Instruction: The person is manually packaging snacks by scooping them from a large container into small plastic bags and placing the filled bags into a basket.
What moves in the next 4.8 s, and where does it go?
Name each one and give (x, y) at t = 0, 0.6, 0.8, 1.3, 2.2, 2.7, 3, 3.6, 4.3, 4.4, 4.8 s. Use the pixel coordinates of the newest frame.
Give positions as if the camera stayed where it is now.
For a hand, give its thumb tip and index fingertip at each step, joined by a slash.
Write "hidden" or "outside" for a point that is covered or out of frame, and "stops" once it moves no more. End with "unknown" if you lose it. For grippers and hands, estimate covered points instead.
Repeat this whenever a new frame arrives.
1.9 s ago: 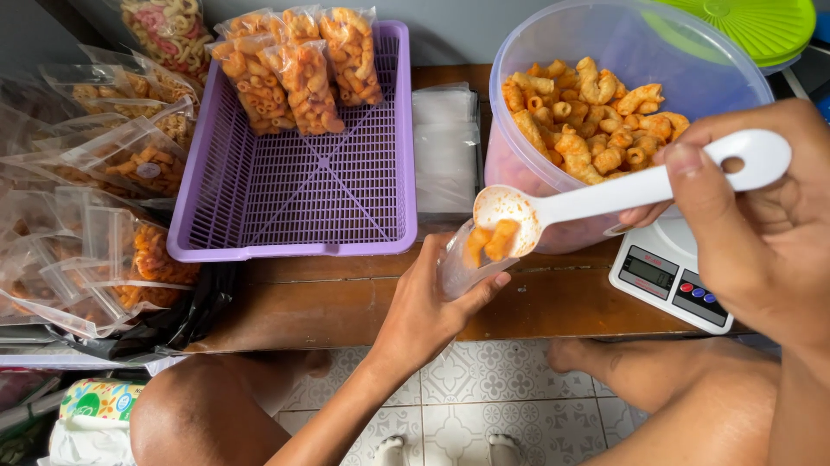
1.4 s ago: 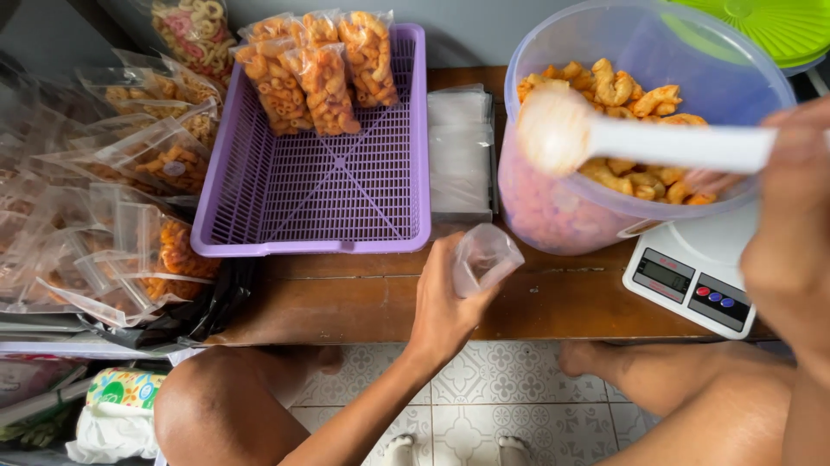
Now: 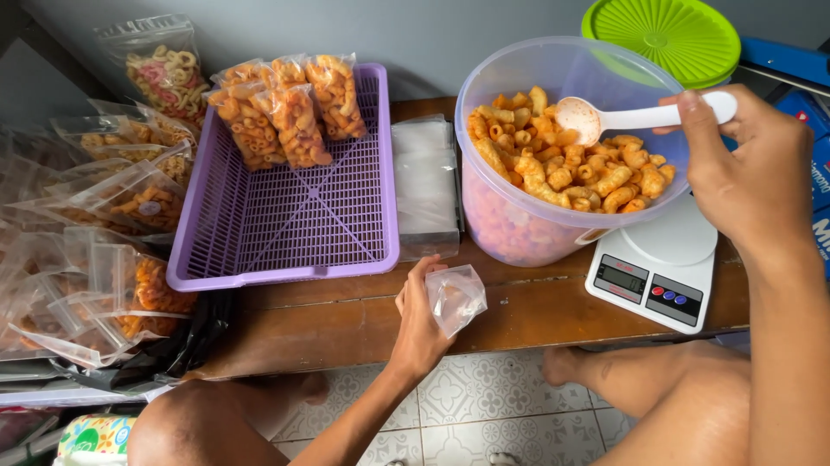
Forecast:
white plastic spoon: (635, 118) (622, 115) (621, 119) (635, 103) (621, 111) (632, 95) (577, 136) (553, 168) (520, 192) (522, 195) (484, 220)
small clear plastic bag: (455, 298) (447, 287) (448, 282) (454, 277) (443, 265) (438, 262) (434, 257) (415, 245) (408, 248) stops
left hand: (467, 312)/(438, 259) (477, 293)/(457, 268) (481, 291)/(453, 257) (483, 316)/(458, 255) (470, 290)/(432, 229) (465, 285)/(427, 231) (461, 281)/(418, 230) (440, 268)/(393, 221) (435, 262)/(388, 218) (430, 260)/(384, 219) (432, 264)/(389, 227)
right hand: (690, 97)/(666, 102) (691, 90)/(664, 104) (697, 91)/(671, 109) (740, 75)/(709, 96) (720, 76)/(691, 110) (757, 68)/(725, 93) (699, 97)/(661, 120) (657, 137)/(625, 154) (600, 179)/(574, 184) (613, 185)/(581, 186) (557, 229)/(534, 215)

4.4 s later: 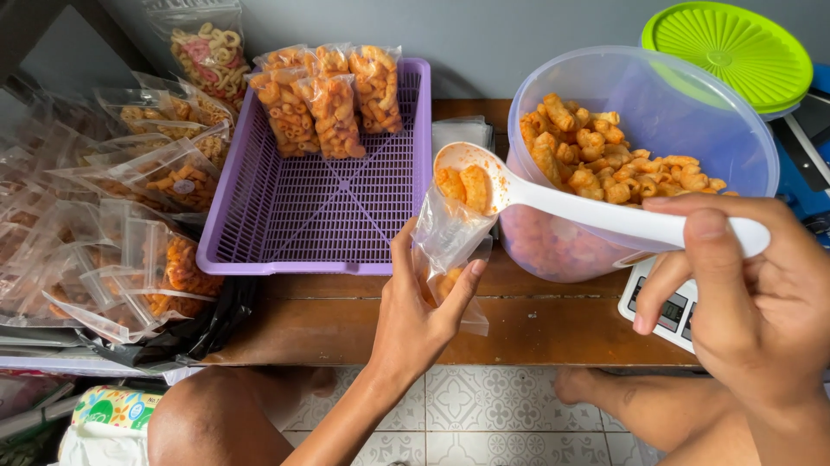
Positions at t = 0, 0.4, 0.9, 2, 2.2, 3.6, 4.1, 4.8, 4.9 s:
white plastic spoon: (593, 212) (551, 236) (576, 239) (613, 270) (621, 289) (564, 276) (581, 292) (571, 295) (571, 294)
small clear plastic bag: (450, 252) (449, 248) (442, 241) (477, 272) (483, 283) (490, 310) (490, 303) (481, 301) (482, 302)
left hand: (478, 270)/(428, 221) (477, 274)/(431, 230) (467, 263)/(423, 217) (482, 306)/(447, 237) (487, 319)/(462, 249) (533, 329)/(480, 256) (520, 324)/(473, 262) (502, 316)/(461, 258) (503, 316)/(462, 258)
right hand: (706, 213)/(660, 210) (639, 255)/(607, 236) (703, 265)/(655, 246) (722, 241)/(688, 240) (738, 276)/(677, 265) (611, 225)/(605, 247) (647, 251)/(635, 248) (591, 325)/(577, 280) (590, 318)/(579, 277)

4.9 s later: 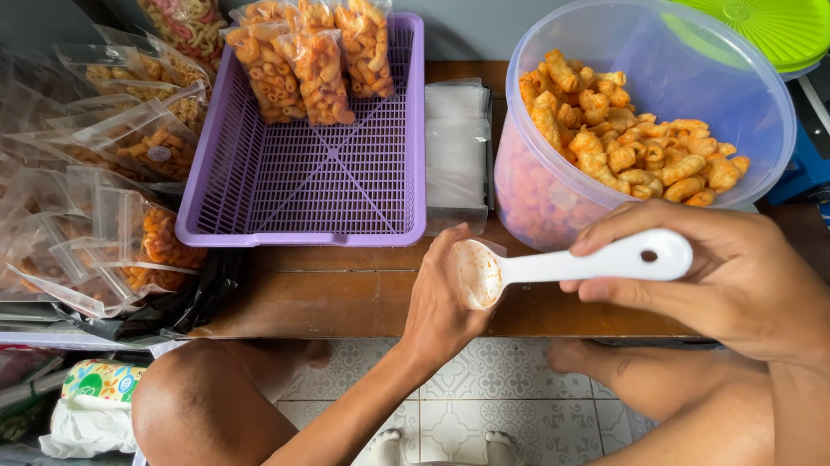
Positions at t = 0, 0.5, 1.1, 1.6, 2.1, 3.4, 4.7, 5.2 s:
white plastic spoon: (571, 265) (633, 225) (739, 109) (725, 92) (710, 91) (731, 56) (632, 169) (650, 174)
small clear plastic bag: (476, 274) (481, 274) (479, 281) (474, 286) (471, 281) (473, 277) (461, 255) (459, 253)
left hand: (498, 289)/(456, 229) (512, 288)/(460, 233) (501, 309)/(455, 242) (500, 315)/(456, 249) (498, 318)/(455, 257) (491, 311)/(454, 251) (486, 286)/(437, 225) (483, 287)/(433, 222)
right hand: (590, 291)/(579, 248) (657, 212)/(662, 199) (766, 123)/(769, 108) (750, 99)/(756, 83) (781, 78)/(771, 79) outside/(828, 56) (751, 138)/(724, 139) (815, 154)/(760, 142)

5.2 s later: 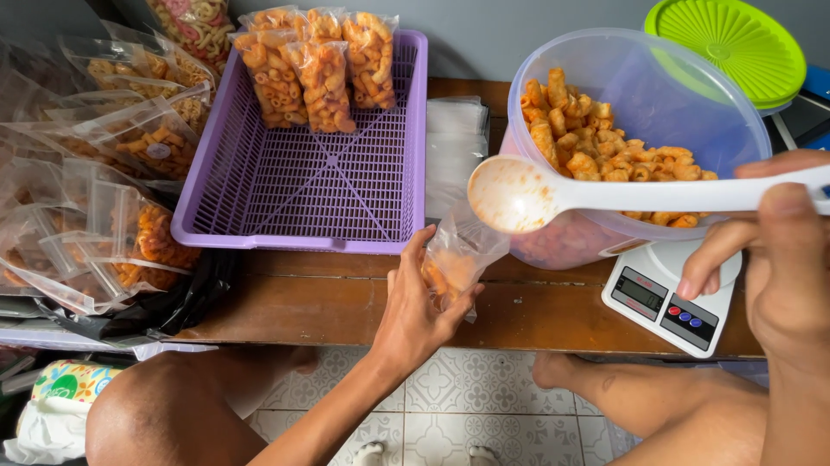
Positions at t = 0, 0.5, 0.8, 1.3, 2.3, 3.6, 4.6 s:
white plastic spoon: (642, 195) (688, 115) (635, 136) (729, 187) (771, 122) (733, 126) (752, 138)
small clear plastic bag: (456, 263) (449, 254) (452, 257) (450, 255) (425, 251) (437, 244) (439, 245)
right hand: (792, 183)/(742, 171) (721, 132)/(718, 114) (674, 161)/(654, 144) outside (824, 119)/(816, 113) outside/(797, 126) outside

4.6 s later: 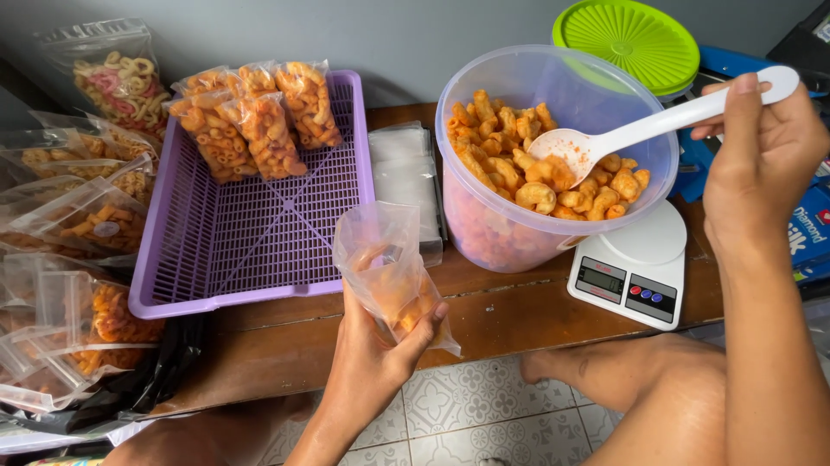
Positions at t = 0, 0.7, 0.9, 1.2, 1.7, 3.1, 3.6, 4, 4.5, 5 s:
white plastic spoon: (652, 126) (607, 122) (607, 119) (613, 119) (603, 117) (649, 106) (627, 107) (624, 117) (639, 105) (566, 184)
small clear plastic bag: (389, 274) (392, 276) (394, 278) (406, 280) (420, 280) (439, 293) (441, 294) (438, 294) (436, 288) (422, 285)
left hand: (441, 311)/(390, 252) (441, 312)/(393, 255) (443, 314)/(396, 256) (446, 319)/(411, 281) (454, 327)/(414, 306) (460, 341)/(420, 324) (460, 341)/(429, 286) (458, 342)/(424, 281) (454, 340)/(419, 274) (442, 326)/(395, 263)
right hand: (744, 78)/(727, 94) (681, 93)/(662, 106) (683, 91)/(659, 112) (698, 91)/(661, 117) (689, 91)/(648, 115) (729, 89)/(711, 90) (696, 83)/(678, 97) (710, 86)/(672, 118) (748, 85)/(714, 95) (659, 141)/(632, 147)

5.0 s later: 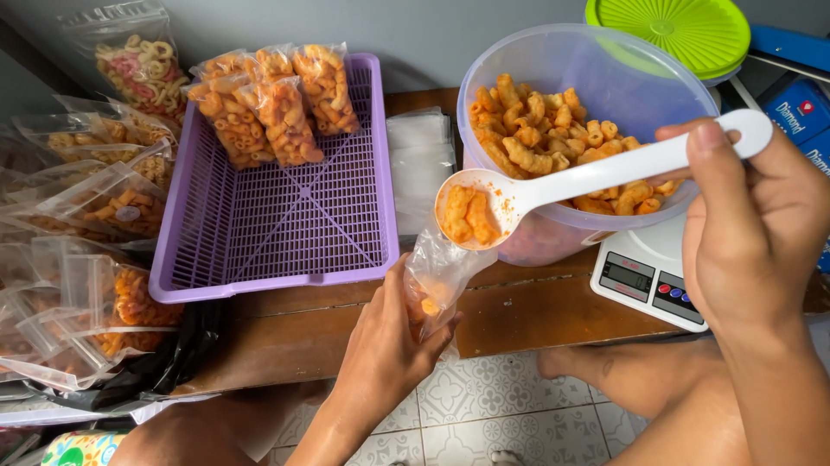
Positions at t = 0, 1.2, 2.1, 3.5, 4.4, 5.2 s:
white plastic spoon: (597, 175) (703, 74) (648, 100) (654, 90) (608, 226) hidden
small clear plastic bag: (438, 278) (432, 297) (446, 317) (435, 266) (444, 271) (431, 269)
left hand: (458, 321)/(411, 255) (474, 324)/(449, 262) (469, 335)/(470, 278) (459, 310)/(424, 264) (448, 319)/(413, 252) (461, 312)/(429, 276)
right hand: (707, 129)/(674, 136) (797, 84)/(764, 74) (693, 92)/(683, 79) (788, 62)/(744, 74) (704, 202)/(664, 197) unknown

